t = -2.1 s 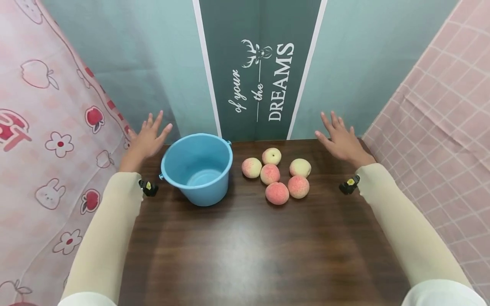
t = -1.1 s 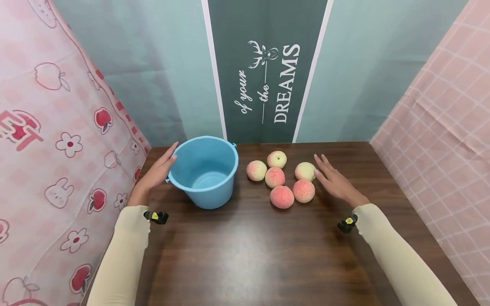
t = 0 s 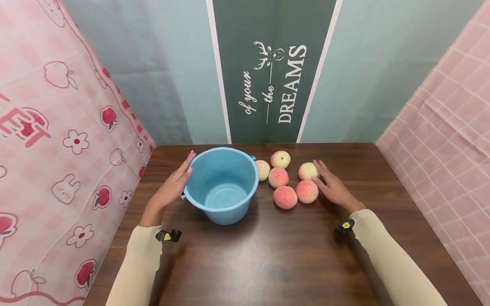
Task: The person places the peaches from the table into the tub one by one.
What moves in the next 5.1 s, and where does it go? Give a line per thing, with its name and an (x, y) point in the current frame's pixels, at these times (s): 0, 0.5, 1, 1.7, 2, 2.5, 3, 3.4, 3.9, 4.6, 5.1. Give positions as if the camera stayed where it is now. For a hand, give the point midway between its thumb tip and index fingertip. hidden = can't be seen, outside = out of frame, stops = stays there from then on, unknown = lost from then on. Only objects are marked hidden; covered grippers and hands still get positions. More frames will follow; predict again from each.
yellow and pink peach: (309, 173) (309, 173) (309, 173) (309, 170) (310, 171) (310, 168) (309, 165) (307, 165) (306, 164) (300, 162) (294, 160)
right hand: (320, 171) (319, 169) (318, 168) (318, 167) (318, 167) (318, 165) (317, 162) (315, 162) (315, 161) (309, 159) (302, 157)

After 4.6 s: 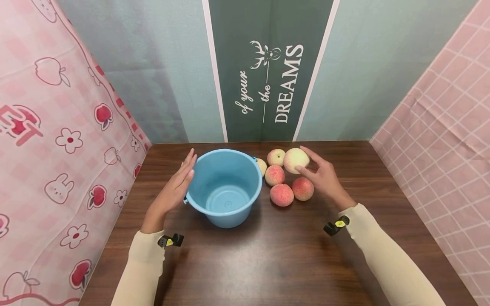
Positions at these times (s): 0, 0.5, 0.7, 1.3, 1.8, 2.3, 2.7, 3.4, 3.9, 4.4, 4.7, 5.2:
yellow and pink peach: (296, 161) (291, 158) (288, 158) (281, 160) (273, 159) (266, 157) (258, 159) (248, 164) (240, 166) (236, 167) (233, 168) (232, 171)
right hand: (305, 158) (299, 155) (296, 156) (289, 157) (280, 157) (273, 155) (265, 157) (255, 163) (246, 165) (240, 166) (238, 168) (234, 172)

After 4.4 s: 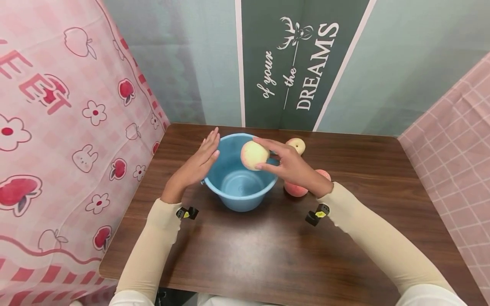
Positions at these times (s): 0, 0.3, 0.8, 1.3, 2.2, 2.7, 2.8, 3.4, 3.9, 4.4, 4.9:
yellow and pink peach: (255, 156) (252, 156) (250, 159) (240, 194) stops
right hand: (260, 155) (258, 157) (253, 161) (254, 163) (278, 161) (294, 163) (299, 164) (319, 167) (325, 171) (328, 175) (326, 179)

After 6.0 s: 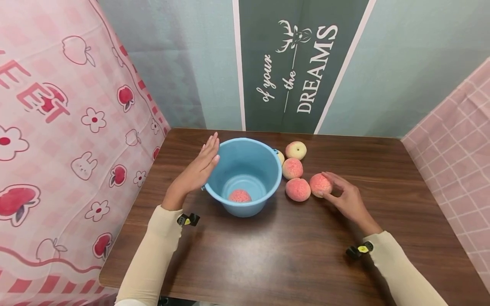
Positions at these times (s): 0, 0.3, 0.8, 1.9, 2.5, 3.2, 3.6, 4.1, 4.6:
pink and yellow peach: (321, 185) (321, 185) (321, 186) (320, 182) (318, 177) (316, 169) (313, 166) (308, 162) (300, 158)
right hand: (328, 185) (328, 185) (328, 185) (327, 182) (327, 177) (324, 169) (321, 166) (317, 163) (308, 159)

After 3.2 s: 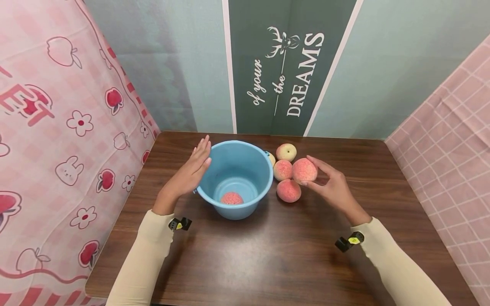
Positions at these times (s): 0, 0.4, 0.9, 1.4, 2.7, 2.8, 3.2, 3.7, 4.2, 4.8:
pink and yellow peach: (305, 172) (302, 169) (296, 165) (288, 161) (265, 162) (263, 163) (261, 164) (253, 166) (248, 167) (243, 171)
right hand: (312, 172) (310, 169) (305, 165) (297, 162) (272, 162) (269, 164) (267, 165) (259, 167) (253, 169) (245, 174)

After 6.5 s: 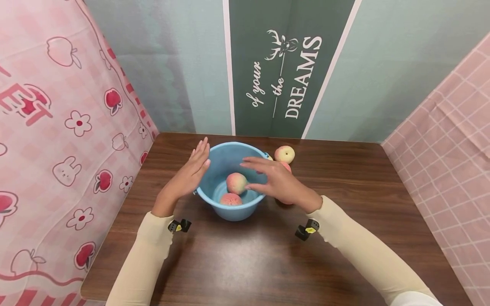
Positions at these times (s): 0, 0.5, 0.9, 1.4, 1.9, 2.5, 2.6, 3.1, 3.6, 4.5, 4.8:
right hand: (248, 179) (251, 178) (254, 176) (261, 174) (273, 170) (282, 175) (282, 175) (288, 179) (290, 183) (291, 188) (292, 190)

